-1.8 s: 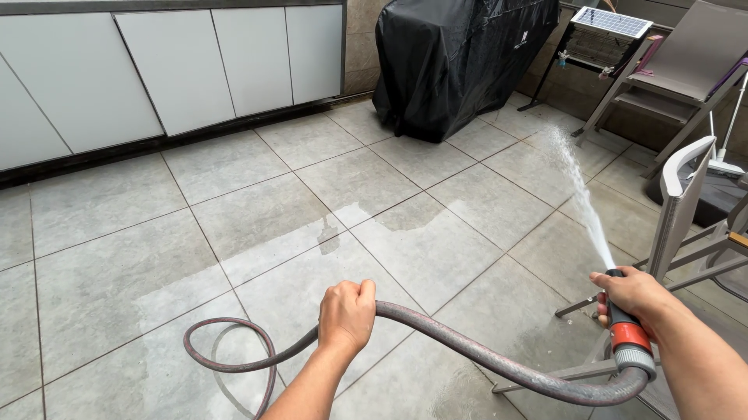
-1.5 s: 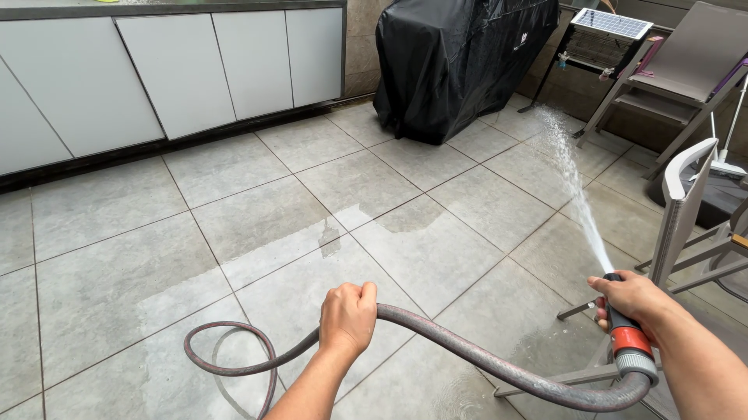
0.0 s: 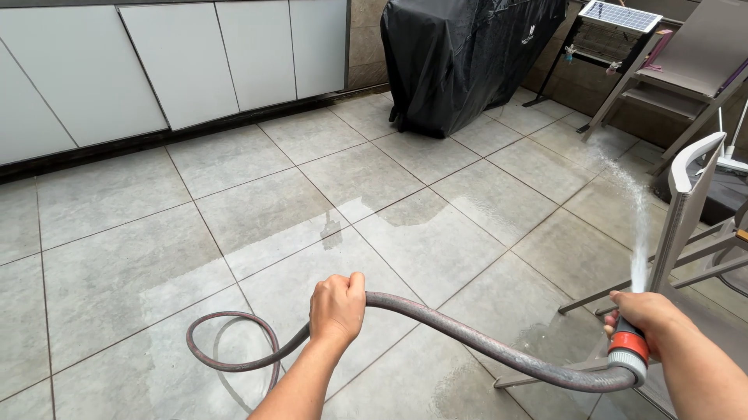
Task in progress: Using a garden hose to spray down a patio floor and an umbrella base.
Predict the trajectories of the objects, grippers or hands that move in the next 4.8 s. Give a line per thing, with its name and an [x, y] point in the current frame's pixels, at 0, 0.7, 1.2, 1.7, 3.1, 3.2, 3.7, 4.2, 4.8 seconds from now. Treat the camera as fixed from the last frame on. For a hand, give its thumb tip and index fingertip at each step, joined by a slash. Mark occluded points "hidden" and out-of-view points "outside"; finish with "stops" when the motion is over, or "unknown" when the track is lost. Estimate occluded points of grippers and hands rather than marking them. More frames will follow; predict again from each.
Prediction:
grey garden hose with spray nozzle: [473, 339] [473, 347] [469, 352] [468, 350] [442, 364] [433, 364] [389, 377] outside outside
left hand: [354, 276]/[352, 310] [354, 281]/[353, 314] [358, 284]/[355, 316] [357, 282]/[355, 314] [336, 293]/[332, 326] [324, 297]/[323, 329] [265, 314]/[269, 347] [152, 361]/[170, 387] outside
right hand: [612, 294]/[612, 307] [609, 290]/[611, 302] [588, 280]/[596, 285] [575, 271]/[585, 269] [512, 277]/[519, 277] [494, 268]/[503, 268] [458, 273]/[468, 267] [370, 303]/[386, 295] [223, 354]/[242, 336]

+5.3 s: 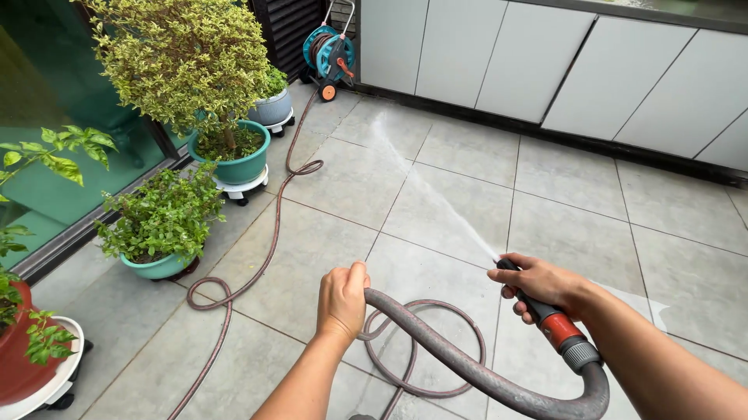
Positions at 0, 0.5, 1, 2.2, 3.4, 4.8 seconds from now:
grey garden hose with spray nozzle: [448, 352] [436, 346] [447, 346] [467, 319] [463, 310] [461, 306]
left hand: [359, 265]/[360, 292] [344, 263]/[347, 295] [350, 261]/[352, 294] [350, 255]/[354, 290] [344, 253]/[350, 289] [339, 256]/[348, 290]
right hand: [489, 273]/[491, 274] [472, 255]/[477, 250] [498, 269]/[502, 268] [507, 221]/[513, 230] [504, 215]/[509, 222] [501, 209]/[508, 218]

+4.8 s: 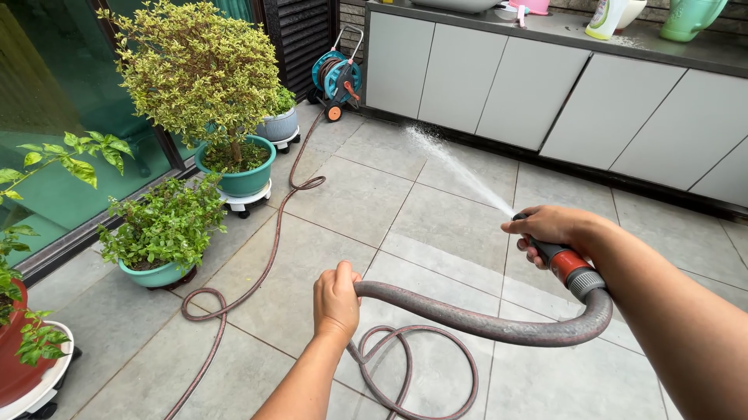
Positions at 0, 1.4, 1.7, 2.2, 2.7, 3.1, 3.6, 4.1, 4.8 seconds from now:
grey garden hose with spray nozzle: [462, 321] [458, 321] [461, 322] [462, 323] [462, 320] [462, 320] [478, 347] [505, 382] outside
left hand: [344, 264]/[350, 298] [340, 263]/[351, 301] [344, 264]/[349, 299] [345, 264]/[354, 298] [345, 266]/[349, 300] [344, 265]/[349, 302] [364, 270]/[362, 300] [403, 270]/[402, 298] [452, 294]/[435, 321]
right hand: [504, 228]/[510, 237] [499, 225]/[506, 233] [510, 236]/[517, 245] [504, 229]/[511, 239] [505, 227]/[513, 237] [504, 226]/[513, 237] [552, 276]/[566, 292] [608, 344]/[619, 363] outside

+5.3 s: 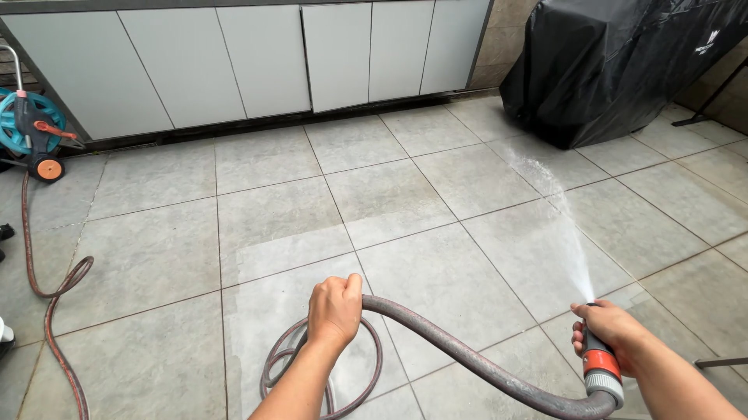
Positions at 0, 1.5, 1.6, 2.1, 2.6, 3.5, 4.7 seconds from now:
grey garden hose with spray nozzle: [465, 356] [499, 374] [492, 376] [506, 353] [597, 305] [732, 225] outside
left hand: [351, 277]/[351, 307] [391, 281]/[385, 315] [388, 280]/[383, 314] [419, 248]/[413, 277] [511, 211]/[504, 238] [657, 146]/[643, 164] outside
right hand: [573, 307]/[576, 311] [598, 381]/[608, 397] [583, 387]/[597, 402] [607, 383]/[612, 397] [671, 343]/[689, 356] outside outside

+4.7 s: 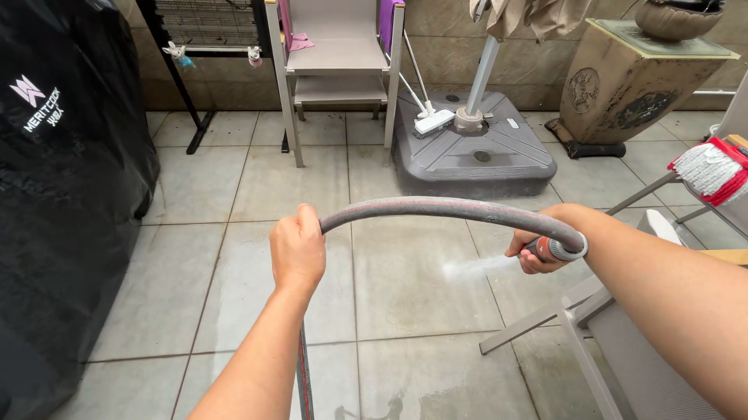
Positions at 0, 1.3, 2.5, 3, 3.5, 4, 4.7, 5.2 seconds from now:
grey garden hose with spray nozzle: [444, 207] [591, 169] [608, 145] [590, 114] [563, 101] [546, 107] [510, 105] [473, 112]
left hand: [304, 210]/[313, 245] [508, 111]/[496, 140] [542, 110]/[536, 132] [539, 88]/[536, 111] [527, 83]/[525, 103] [512, 87]/[509, 105] [483, 94]/[485, 112] [445, 104]/[448, 124]
right hand: [504, 258]/[522, 255] [634, 236]/[653, 234] [632, 164]/[626, 170] [600, 117]/[602, 118] [564, 104]/[565, 106] [549, 112]/[555, 110] [500, 100]/[495, 100] [464, 105]/[465, 107]

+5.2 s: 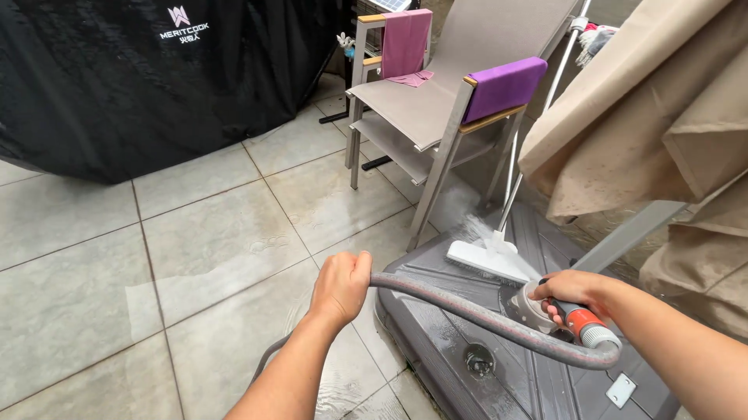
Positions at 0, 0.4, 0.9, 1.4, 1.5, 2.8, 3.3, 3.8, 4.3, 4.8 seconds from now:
grey garden hose with spray nozzle: [479, 317] [450, 273] [478, 331] outside outside outside outside outside outside outside
left hand: [366, 253]/[352, 283] [338, 231]/[331, 262] [376, 246]/[363, 273] [418, 308]/[394, 330] [421, 323]/[392, 341] [424, 350]/[393, 363] [426, 344]/[396, 356] [425, 352]/[394, 366] stops
right hand: [531, 295]/[535, 300] [511, 262]/[521, 269] [524, 362]/[526, 369] outside outside outside outside outside outside outside

